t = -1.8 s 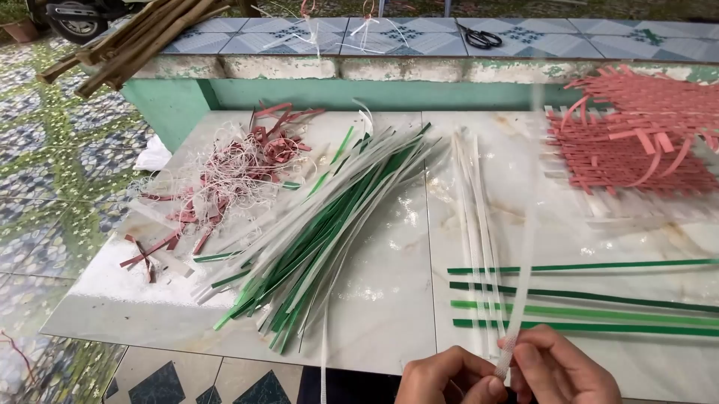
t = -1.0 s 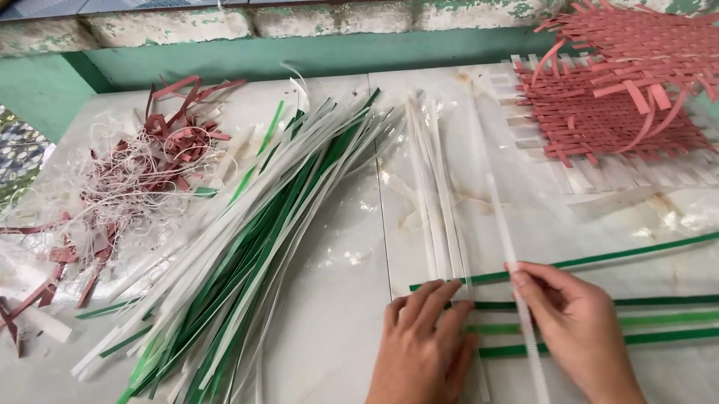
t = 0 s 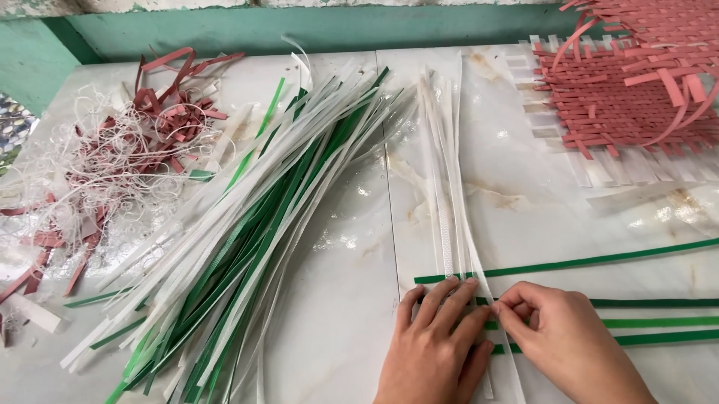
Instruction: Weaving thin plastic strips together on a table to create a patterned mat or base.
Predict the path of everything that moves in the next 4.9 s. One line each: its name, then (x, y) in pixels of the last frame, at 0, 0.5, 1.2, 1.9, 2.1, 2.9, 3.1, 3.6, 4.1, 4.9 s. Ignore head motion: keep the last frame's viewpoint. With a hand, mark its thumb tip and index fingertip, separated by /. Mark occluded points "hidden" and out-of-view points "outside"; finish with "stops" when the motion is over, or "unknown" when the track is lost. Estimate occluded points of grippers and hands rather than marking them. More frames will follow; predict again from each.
translucent white plastic strip: (470, 241) (528, 275) (578, 132) (521, 129) (481, 144) (571, 156) (580, 153) (576, 158) (562, 174) (553, 195)
left hand: (486, 338)/(488, 311) (481, 350)/(478, 322) (480, 356)/(474, 332) (479, 353)/(476, 321) (480, 353)/(476, 321) (480, 357)/(476, 322) stops
right hand: (499, 311)/(498, 326) (541, 309)/(537, 317) (534, 233)/(541, 231) (507, 226)/(513, 225) (496, 233)/(490, 221) (522, 266)/(529, 264) (520, 265)/(526, 266) (540, 269)/(547, 269) (556, 277)/(566, 278) (560, 284)/(558, 268)

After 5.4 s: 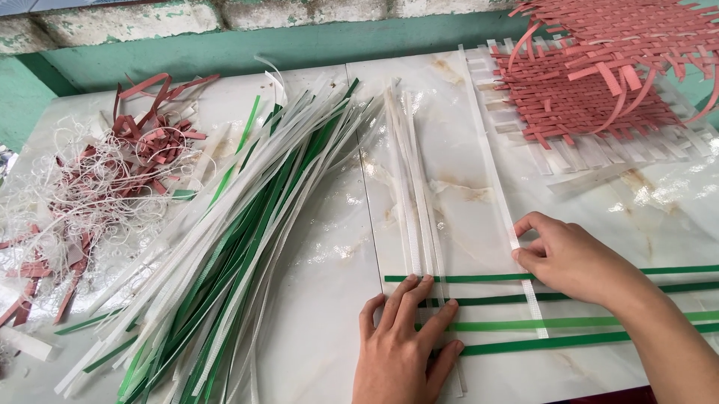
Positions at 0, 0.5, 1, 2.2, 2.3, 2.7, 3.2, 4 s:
translucent white plastic strip: (498, 191) (512, 201) (500, 207) (436, 223) (436, 222) (432, 219) (436, 222) (444, 227)
thin green plastic strip: (526, 276) (526, 276) (526, 276) (595, 278) (593, 277) (573, 257) (572, 271) (567, 262)
dark green plastic strip: (556, 296) (556, 296) (556, 296) (596, 296) (594, 296) (588, 290) (579, 290) (587, 291)
light green plastic strip: (590, 321) (590, 321) (590, 321) (638, 324) (629, 323) (613, 317) (602, 315) (617, 314)
green plastic strip: (590, 339) (590, 339) (590, 339) (663, 338) (655, 337) (641, 331) (630, 330) (666, 345)
left hand: (460, 338)/(454, 306) (459, 339)/(453, 307) (458, 338)/(454, 308) (428, 342)/(425, 277) (438, 357)/(430, 275) (444, 362)/(427, 285) (422, 372)/(404, 275) (443, 378)/(422, 275)
right hand: (522, 255)/(517, 242) (519, 271)/(526, 275) (536, 350)/(513, 251) (469, 371)/(450, 262) (466, 371)/(446, 265) (462, 372)/(440, 266) (468, 369)/(448, 271) (478, 373)/(454, 265)

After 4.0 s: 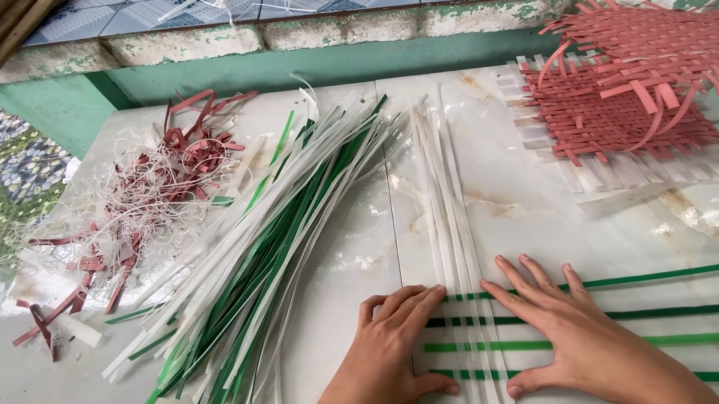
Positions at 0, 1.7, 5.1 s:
left hand: (462, 393)/(444, 288) (223, 276)/(219, 267) (278, 323)/(281, 313)
right hand: (500, 392)/(477, 281) (555, 301)/(564, 271) unknown

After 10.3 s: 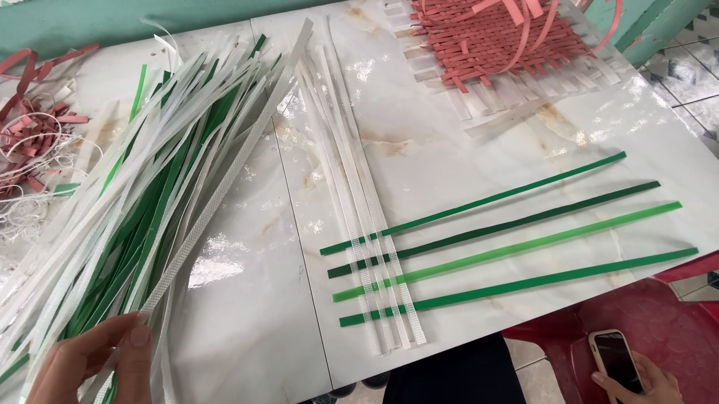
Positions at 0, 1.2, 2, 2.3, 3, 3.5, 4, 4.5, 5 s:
translucent white plastic strip: (222, 191) (250, 188) (331, 195) (466, 11) (399, 68) (420, 80) (396, 110) (374, 132) (391, 143)
smartphone in cream case: (617, 361) (631, 368) stops
left hand: (143, 322)/(134, 317) (179, 330)/(172, 312) (396, 323)/(373, 343) (417, 274)/(377, 233) (385, 282)/(358, 243) (357, 267)/(364, 243) (398, 304)/(365, 244) (394, 302)/(365, 245) (396, 308)/(364, 248)

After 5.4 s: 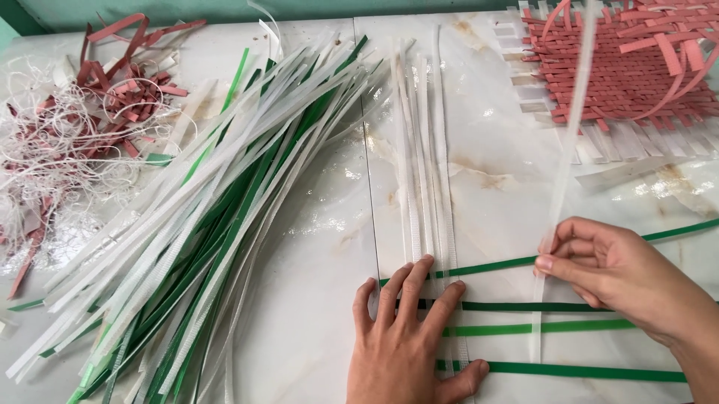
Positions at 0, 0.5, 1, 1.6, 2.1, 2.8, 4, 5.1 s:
translucent white plastic strip: (565, 168) (552, 175) (508, 217) (508, 217) (508, 217) (505, 218) (507, 232) (498, 207)
thin green plastic strip: (530, 260) (530, 260) (530, 260) (530, 260) (570, 247) (575, 222) (599, 279) (583, 269)
dark green plastic strip: (579, 307) (579, 307) (579, 307) (579, 307) (634, 321) (697, 346) (685, 358) (637, 310)
light green plastic strip: (590, 325) (590, 325) (590, 325) (590, 325) (638, 335) (678, 353) (675, 368) (633, 341)
green plastic strip: (584, 371) (584, 371) (584, 389) (561, 361) (649, 370) outside (698, 396) (646, 357)
left hand: (486, 365)/(460, 289) (503, 375)/(459, 288) (505, 387)/(459, 291) (426, 395)/(446, 296) (415, 382)/(446, 305) outside/(471, 339) outside/(430, 316) (417, 368)/(411, 282)
right hand: (535, 267)/(544, 267) (497, 295)/(515, 296) (527, 377)/(517, 311) (533, 356)/(521, 312) (538, 359)/(539, 289) (527, 319)/(537, 255) (532, 326)/(528, 292) (531, 306)/(516, 299)

